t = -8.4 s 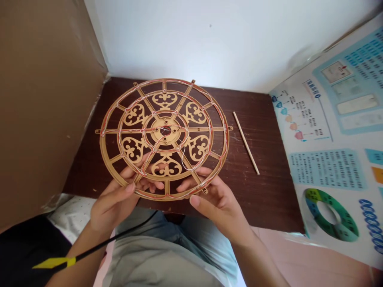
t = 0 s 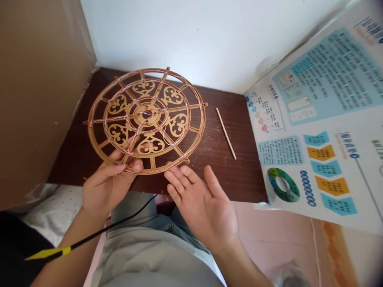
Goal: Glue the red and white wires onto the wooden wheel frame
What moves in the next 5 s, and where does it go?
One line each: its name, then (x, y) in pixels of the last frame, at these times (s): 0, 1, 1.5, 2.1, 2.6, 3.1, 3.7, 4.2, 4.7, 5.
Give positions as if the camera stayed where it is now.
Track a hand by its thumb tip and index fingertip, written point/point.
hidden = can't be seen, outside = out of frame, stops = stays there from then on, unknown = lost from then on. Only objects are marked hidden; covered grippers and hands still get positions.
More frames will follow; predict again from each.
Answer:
wooden wheel frame with red and white wires: (147, 114) (139, 112) (141, 113) (141, 113) (141, 114) (141, 113) (147, 113) (152, 115) (160, 120) (163, 125)
left hand: (125, 164)/(123, 147) (117, 162)/(112, 148) (119, 161)/(114, 142) (119, 160)/(114, 141) (120, 160)/(114, 132) (120, 161)/(121, 144) (125, 160)/(125, 155) (128, 166)/(133, 147) (132, 172)/(144, 149) (139, 159)/(134, 149)
right hand: (205, 163)/(183, 167) (230, 169)/(225, 218) (236, 166)/(220, 203) (231, 196)/(218, 200) (208, 208)/(212, 203) (199, 209)/(211, 203) (219, 174)/(211, 196) (220, 156)/(209, 160) (217, 156)/(200, 143) (197, 166)/(189, 151)

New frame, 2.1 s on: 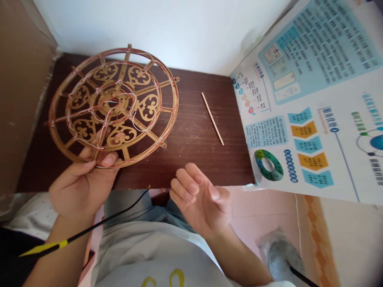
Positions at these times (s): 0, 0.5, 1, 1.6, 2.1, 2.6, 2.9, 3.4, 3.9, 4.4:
wooden wheel frame with red and white wires: (114, 104) (114, 104) (114, 103) (120, 103) (126, 105) (136, 110) (142, 116) (147, 113) stops
left hand: (94, 159)/(85, 138) (96, 159)/(84, 128) (96, 159)/(95, 140) (101, 158)/(100, 153) (104, 165)/(108, 142) (110, 169)/(122, 143) (117, 155)/(113, 145) (123, 151)/(112, 146) (126, 153)/(115, 149) (126, 152)/(113, 155)
right hand: (211, 184)/(203, 188) (188, 199)/(198, 192) (180, 201)/(196, 192) (202, 163)/(195, 186) (203, 143)/(195, 149) (201, 144)/(184, 132) (182, 156)/(174, 142) (187, 154)/(181, 140) stops

